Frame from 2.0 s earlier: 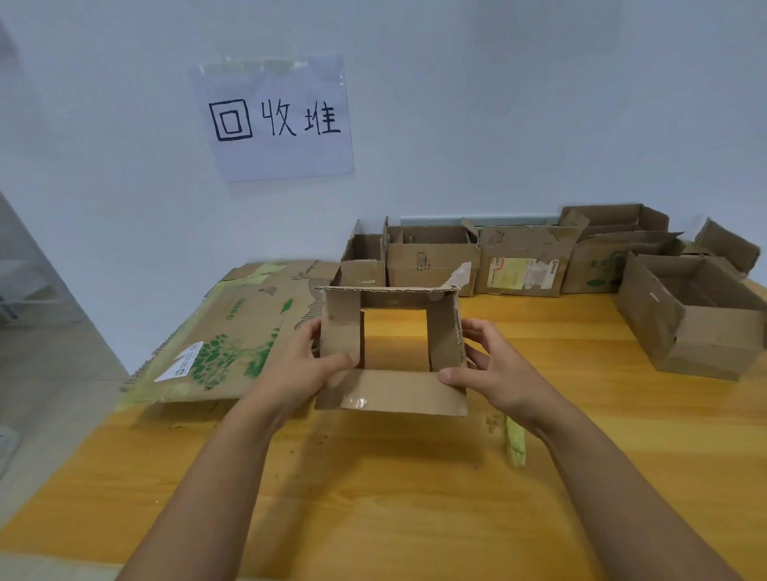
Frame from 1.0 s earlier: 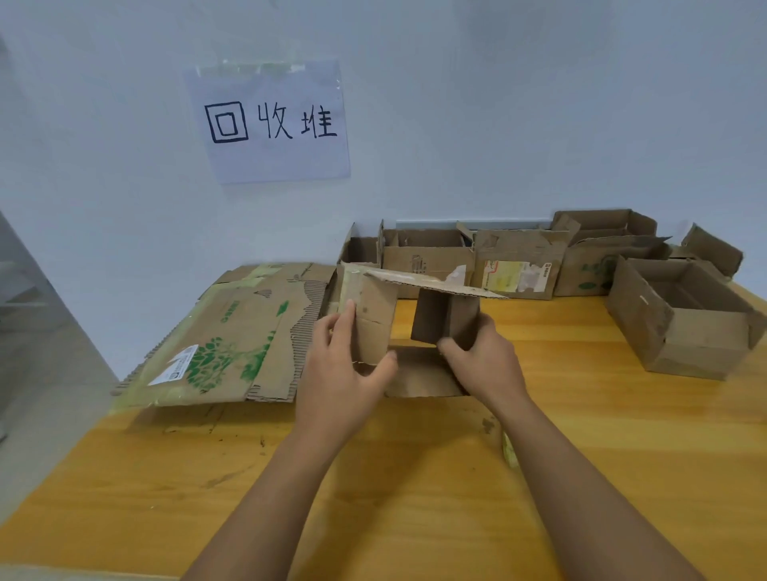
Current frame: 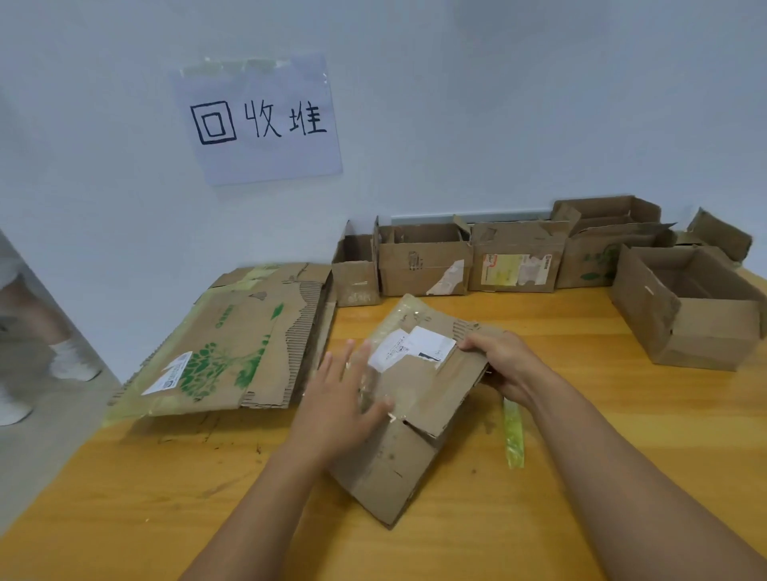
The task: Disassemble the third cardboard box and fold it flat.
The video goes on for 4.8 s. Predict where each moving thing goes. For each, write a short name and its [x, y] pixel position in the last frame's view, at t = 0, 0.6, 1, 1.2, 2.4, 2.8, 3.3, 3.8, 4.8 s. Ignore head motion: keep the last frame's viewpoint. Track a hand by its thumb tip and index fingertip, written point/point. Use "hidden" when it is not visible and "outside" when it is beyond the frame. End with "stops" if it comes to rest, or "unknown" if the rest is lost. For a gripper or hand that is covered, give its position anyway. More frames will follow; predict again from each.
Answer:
small cardboard box with white label: [405, 401] [388, 420] [389, 421] [388, 420] [396, 391] [407, 334] [252, 303] [252, 329] [268, 321]
left hand: [391, 394]/[368, 339] [398, 404]/[393, 370] [416, 422]/[386, 374] [421, 428]/[389, 378] [406, 420]/[382, 367] [338, 357]/[283, 330] [191, 330]/[186, 319] [218, 354]/[205, 338] [252, 348]/[241, 331]
right hand: [459, 352]/[460, 350] [398, 370]/[402, 345] [390, 364]/[383, 341] [390, 364]/[384, 339] [422, 300]/[427, 296] [474, 261]/[471, 270] [296, 306]/[313, 275] [280, 335]/[279, 325] [270, 354]/[279, 327]

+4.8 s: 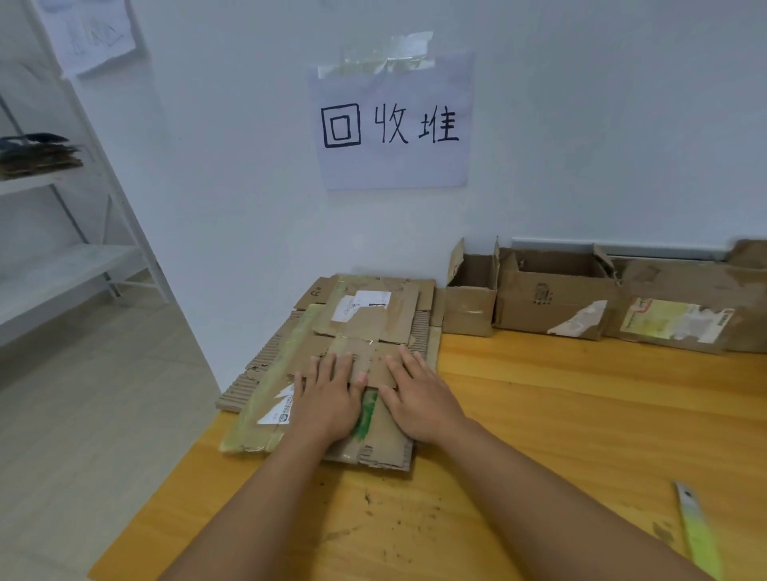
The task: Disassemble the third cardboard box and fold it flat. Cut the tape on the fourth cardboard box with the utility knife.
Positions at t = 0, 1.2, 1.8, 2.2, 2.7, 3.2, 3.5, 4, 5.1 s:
small cardboard box with white label: [363, 335] [347, 325] stops
plain cardboard box with taped bottom: outside outside outside outside [603, 365] [533, 367] [546, 374] [559, 392] [558, 397]
yellow utility knife: [698, 531] [698, 531] [698, 531] [698, 531] [698, 531] [698, 531] [689, 512] [721, 399] [628, 373]
left hand: [360, 371]/[346, 349] outside outside outside [605, 419]/[553, 363] [512, 384]/[506, 336] [575, 380]/[587, 339] [596, 393]/[577, 334] [577, 342]/[533, 289]
right hand: [380, 383]/[387, 351] outside outside outside outside/[729, 381] [647, 397]/[618, 397] [679, 531]/[694, 497] [691, 416]/[694, 377] [615, 363]/[611, 331]

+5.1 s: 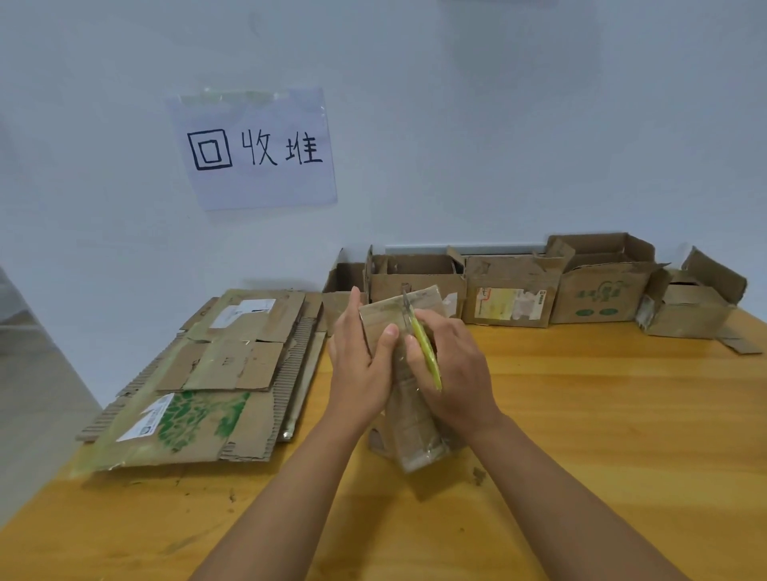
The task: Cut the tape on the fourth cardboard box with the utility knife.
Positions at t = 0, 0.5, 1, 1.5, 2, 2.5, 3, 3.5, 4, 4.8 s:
plain cardboard box with taped bottom: [405, 377] [412, 375] [411, 370] [408, 366] [401, 366] [397, 366] [394, 365] [393, 365] [390, 365] [386, 364]
yellow utility knife: [423, 345] [432, 330] [424, 331] [423, 332] [419, 344] [422, 345] [422, 355] [422, 356] [422, 366] [437, 391]
left hand: [390, 326]/[355, 286] [398, 319]/[357, 278] [394, 316]/[352, 277] [402, 329]/[356, 285] [388, 328]/[343, 288] [383, 327]/[337, 289] [383, 329]/[336, 290] [383, 326]/[336, 290] [408, 363]/[366, 314] [400, 365]/[397, 347]
right hand: [412, 338]/[415, 313] [423, 326]/[421, 298] [416, 329]/[417, 302] [413, 329]/[413, 303] [414, 343]/[410, 321] [414, 344]/[408, 320] [418, 360]/[412, 340] [415, 359]/[412, 335] [417, 366]/[412, 346] [427, 393]/[419, 377]

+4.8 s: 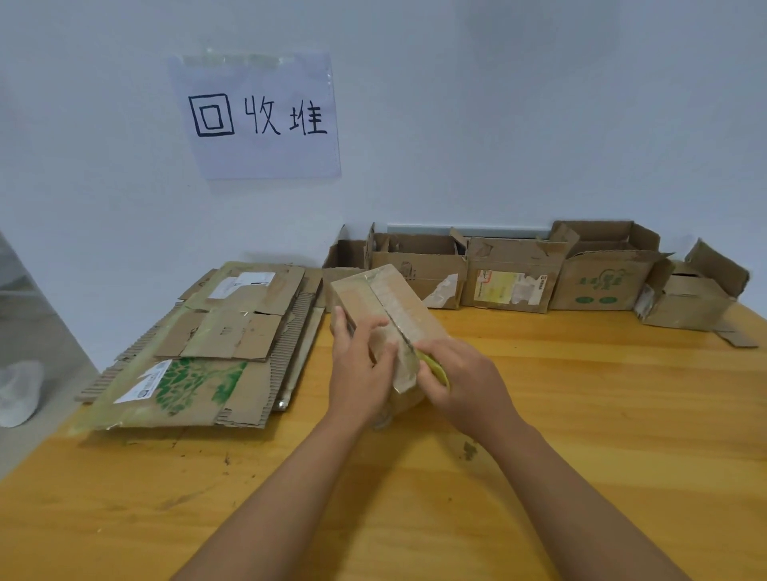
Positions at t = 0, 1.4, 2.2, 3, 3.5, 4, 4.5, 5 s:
plain cardboard box with taped bottom: [383, 338] [388, 336] [387, 371] [382, 374] [377, 372] stops
yellow utility knife: [433, 367] [458, 334] [450, 332] [500, 339] [481, 345] [481, 334] [484, 318] [479, 324]
left hand: [397, 340]/[395, 322] [427, 390]/[402, 364] [434, 368]/[419, 351] [435, 349]/[446, 328] [435, 348]/[439, 311] [426, 348]/[430, 323] [423, 347]/[425, 323] [424, 343]/[424, 324]
right hand: [423, 368]/[415, 352] [422, 350]/[444, 307] [422, 344]/[442, 309] [494, 323]/[488, 333] [478, 324]/[467, 342] [476, 312]/[471, 319] [483, 295]/[473, 303] [477, 300]/[469, 310]

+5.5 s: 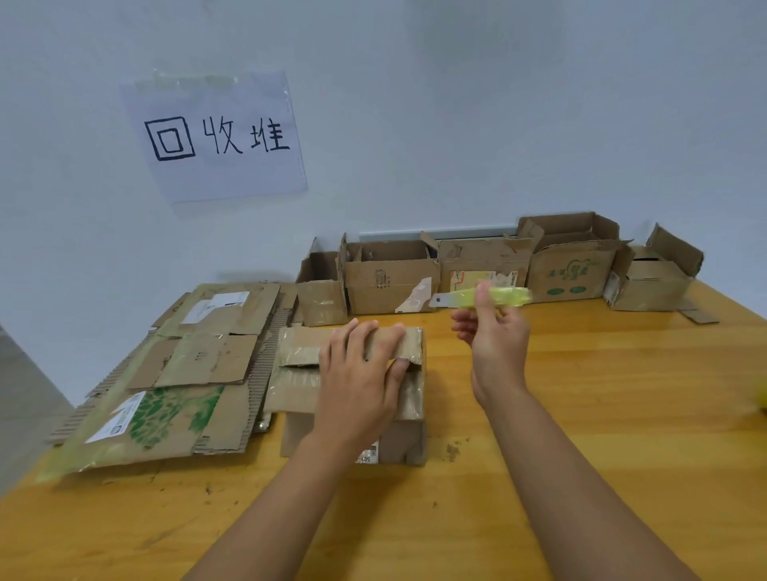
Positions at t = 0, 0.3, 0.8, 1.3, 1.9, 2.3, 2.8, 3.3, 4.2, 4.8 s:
plain cardboard box with taped bottom: [348, 391] [369, 392] [371, 411] [367, 383] [366, 387] [372, 385] [374, 376] [372, 378] [383, 370] [382, 370]
yellow utility knife: [482, 297] [445, 333] [452, 372] [472, 340] [463, 345] [490, 353] [480, 376] [471, 374] [469, 379] [469, 386]
left hand: [399, 355]/[395, 330] [407, 365]/[387, 338] [413, 357]/[371, 321] [390, 400]/[424, 328] [432, 373]/[420, 351] [442, 409]/[433, 348] [442, 403]/[426, 343] [439, 398]/[425, 345] [442, 406]/[433, 352] [438, 406]/[432, 354]
right hand: [480, 284]/[471, 285] [428, 327]/[422, 323] [425, 374]/[427, 364] [438, 351]/[452, 321] [433, 363]/[439, 334] [481, 357]/[476, 329] [470, 372]/[465, 357] [462, 371]/[456, 358] [462, 380]/[459, 373] [458, 386]/[453, 379]

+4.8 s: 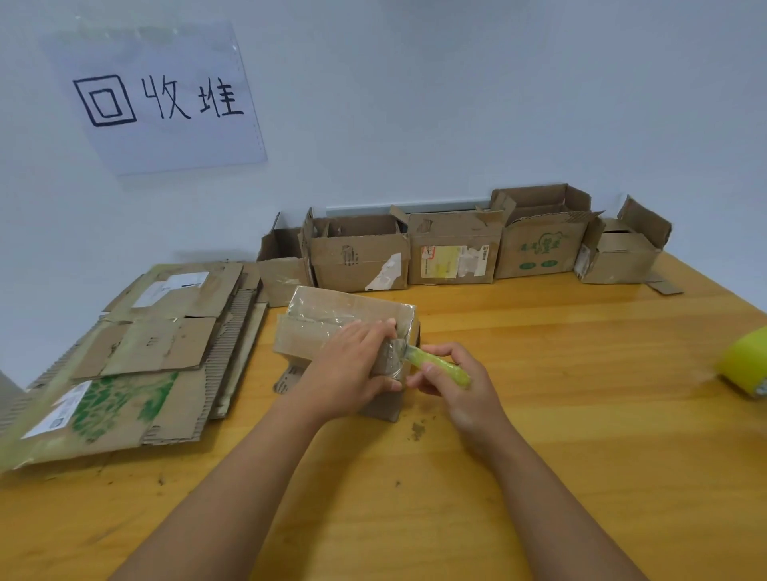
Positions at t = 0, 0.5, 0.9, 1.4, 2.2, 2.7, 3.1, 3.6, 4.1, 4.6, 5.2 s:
plain cardboard box with taped bottom: [345, 350] [342, 351] [334, 352] [341, 354] [335, 367] [333, 373] [333, 373] [332, 370] [332, 371] [333, 371] [329, 379]
yellow utility knife: [434, 363] [426, 342] [422, 344] [416, 350] [472, 326] [439, 343] [437, 333] [437, 323] [446, 308] [438, 307] [411, 308]
left hand: [403, 384]/[397, 332] [402, 390]/[393, 344] [378, 402]/[380, 375] [370, 379]/[370, 368] [381, 340]/[384, 306] [378, 344]/[381, 308] [376, 343]/[381, 312] [377, 339]/[380, 310] [383, 341]/[379, 312] [380, 338]/[377, 313] [371, 349]/[353, 310]
right hand: [422, 364]/[418, 356] [410, 347]/[406, 322] [386, 369]/[406, 330] [381, 396]/[401, 329] [467, 322]/[444, 321] [434, 332]/[428, 354] [433, 320]/[425, 342] [436, 309]/[419, 319] [447, 295]/[431, 311] [437, 294]/[421, 309] [395, 309]/[386, 290]

